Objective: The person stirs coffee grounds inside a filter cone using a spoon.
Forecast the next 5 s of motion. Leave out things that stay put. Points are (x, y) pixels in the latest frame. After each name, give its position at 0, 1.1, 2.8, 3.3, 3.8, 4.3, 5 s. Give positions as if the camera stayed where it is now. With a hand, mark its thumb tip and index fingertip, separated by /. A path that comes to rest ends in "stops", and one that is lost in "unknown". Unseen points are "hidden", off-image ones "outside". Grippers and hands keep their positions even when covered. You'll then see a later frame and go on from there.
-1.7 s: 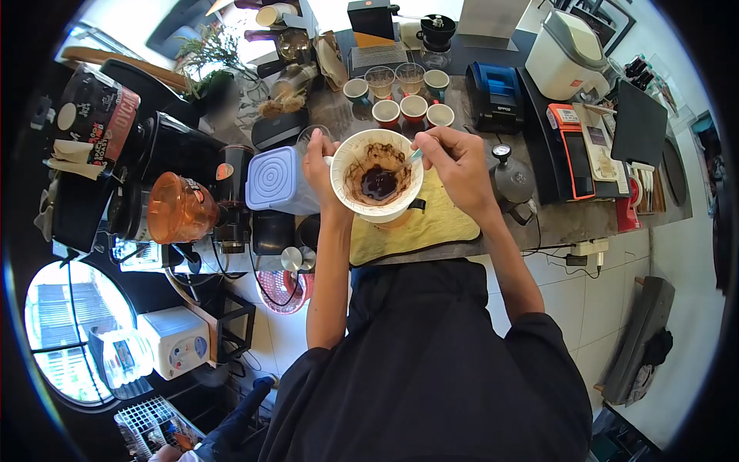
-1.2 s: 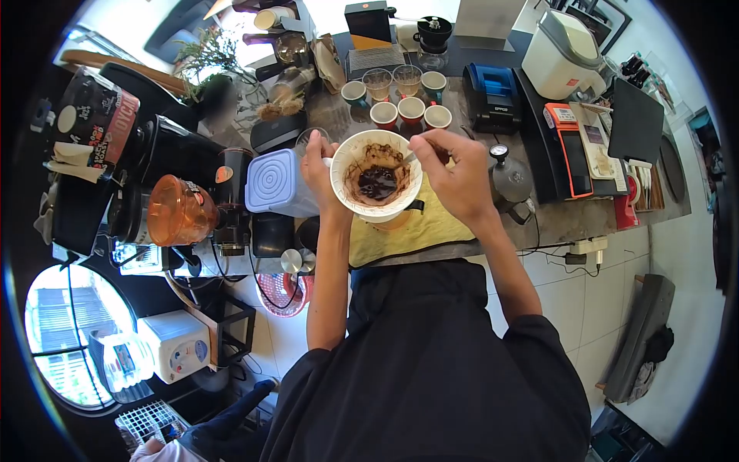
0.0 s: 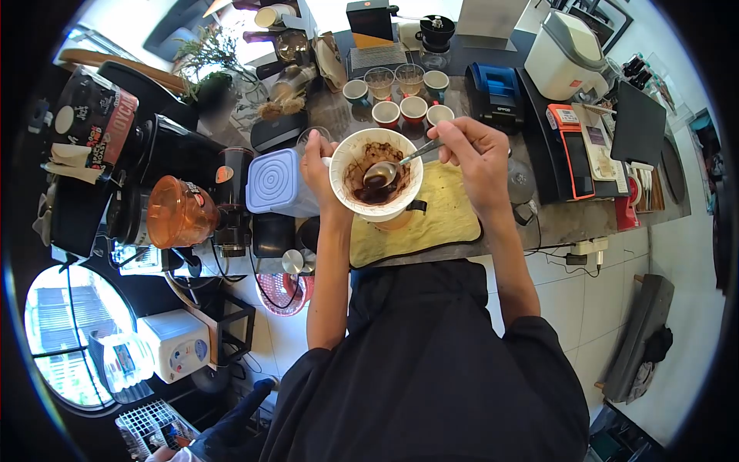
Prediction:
metal spoon: (404, 161) hidden hidden (406, 165) (404, 151) (409, 147) (413, 146)
left hand: (311, 131)/(319, 162) (302, 118)/(310, 151) stops
right hand: (441, 125)/(429, 136) (406, 135)/(405, 140) (398, 144)/(404, 152) (400, 138)/(402, 140) (413, 124)/(414, 133) (420, 124)/(416, 131) (429, 120)/(425, 128)

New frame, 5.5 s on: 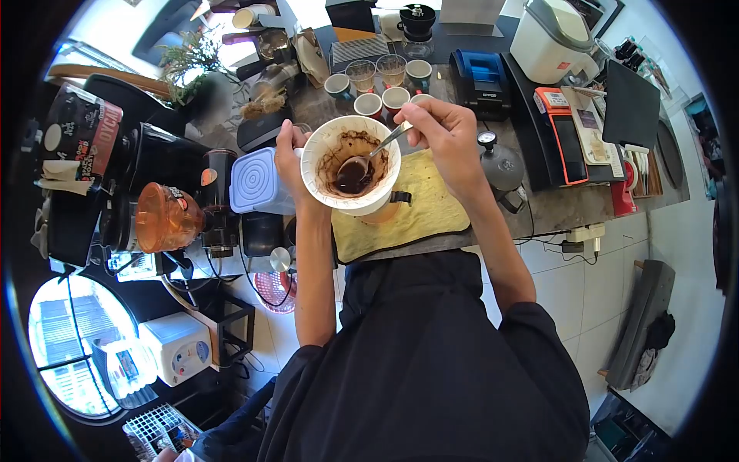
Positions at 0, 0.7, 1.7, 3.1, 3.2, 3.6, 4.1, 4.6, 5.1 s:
white coffee dripper with paper filter: (350, 165) (350, 166) (351, 172) (360, 178) (361, 176) (365, 182) (365, 193) (357, 231) (346, 242)
metal spoon: (379, 148) (380, 148) (378, 153) (379, 170) (381, 169) (380, 173) (381, 166) (384, 149) (381, 154)
left hand: (285, 123)/(294, 155) (281, 125)/(291, 155) (290, 132)/(297, 160) (307, 163)/(323, 181) (303, 168)/(323, 179) (309, 171)/(329, 179) (374, 222)/(325, 182) (386, 237)/(348, 209) (366, 242)/(334, 215)
right hand: (407, 106)/(397, 125) (397, 114)/(391, 130) (395, 132)/(392, 137) (400, 162)/(397, 162) (396, 165)/(394, 164) (395, 169)/(394, 168) (391, 171)/(389, 163) (387, 169)/(383, 149) (380, 170)/(377, 153)

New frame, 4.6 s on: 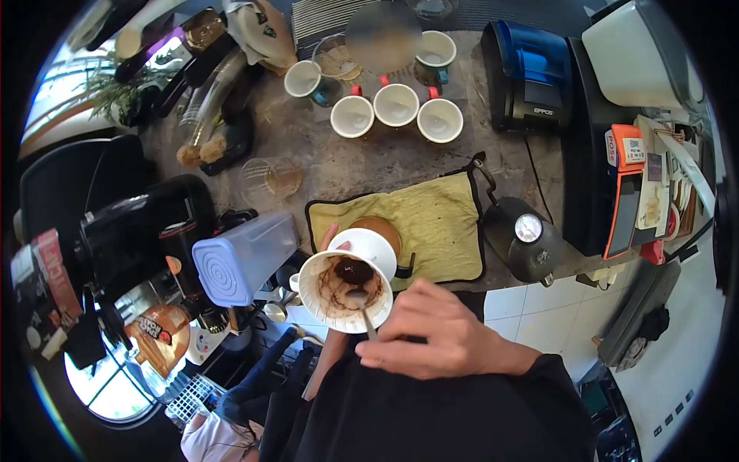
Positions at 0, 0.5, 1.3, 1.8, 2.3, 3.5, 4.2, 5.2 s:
white coffee dripper with paper filter: (350, 285) (339, 291) (362, 259) (365, 244) (361, 255) (363, 265) (365, 265) (378, 254)
metal spoon: (366, 318) (366, 288) (365, 314) (367, 327) (375, 328) (383, 317) (371, 330) (381, 308)
left hand: (383, 296)/(339, 250) (361, 293)/(324, 251) (381, 280)/(347, 230) (378, 266)/(357, 239) (381, 277)/(344, 244) (343, 218)/(319, 184) (311, 223)/(295, 186) (330, 252)/(330, 218)
right hand: (370, 357)/(363, 346) (363, 323)/(359, 305) (373, 316)/(377, 307) (384, 332)/(388, 317) (400, 338)/(401, 322) (399, 319)/(398, 311) (386, 332)/(385, 320) (401, 312)/(396, 301)

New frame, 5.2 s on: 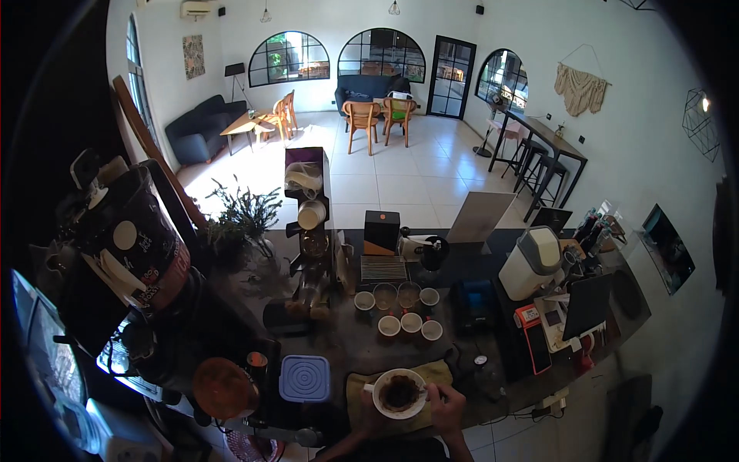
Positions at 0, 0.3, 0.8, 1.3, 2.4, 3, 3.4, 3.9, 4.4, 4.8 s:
left hand: (371, 391)/(369, 376) (367, 396)/(367, 382) (371, 391)/(374, 378) (374, 394)/(380, 382) (411, 404)/(398, 387) (404, 402)/(392, 383) (401, 403)/(389, 386) (396, 401)/(390, 387) (396, 405)/(382, 386) (395, 405)/(382, 388)

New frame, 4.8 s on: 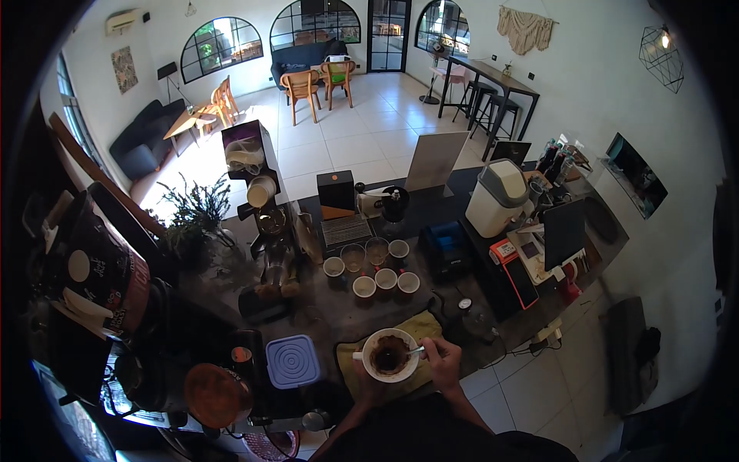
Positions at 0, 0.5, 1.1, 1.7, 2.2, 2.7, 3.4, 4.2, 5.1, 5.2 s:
white coffee dripper with paper filter: (390, 356) (389, 355) hidden hidden hidden (390, 355) (391, 354) (388, 350) (385, 340) (386, 343)

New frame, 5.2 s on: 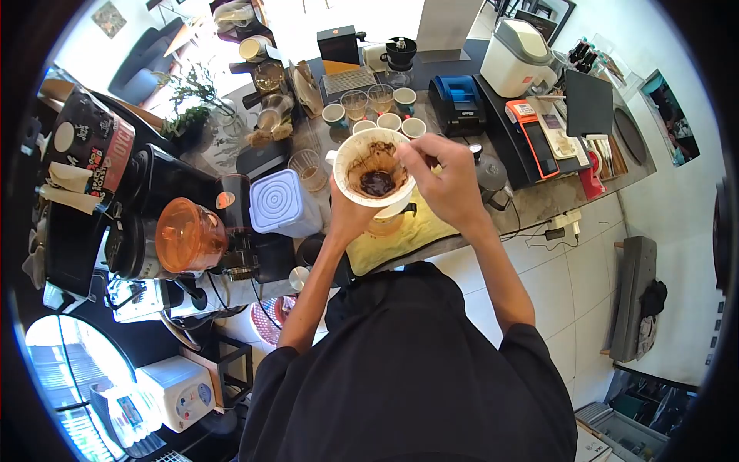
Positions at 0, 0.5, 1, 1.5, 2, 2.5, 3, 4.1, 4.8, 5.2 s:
metal spoon: (395, 167) (400, 158) (401, 167) (404, 162) (414, 160) (407, 160) (406, 164) (414, 165) stops
right hand: (404, 150)/(406, 154) (410, 139)/(412, 145) (408, 151)/(409, 154) (413, 143)/(409, 153) (429, 138)/(419, 150) (418, 143)/(414, 151) (414, 144)/(412, 151) (432, 143)/(427, 153) (427, 148)/(423, 157) (426, 148)/(421, 157)

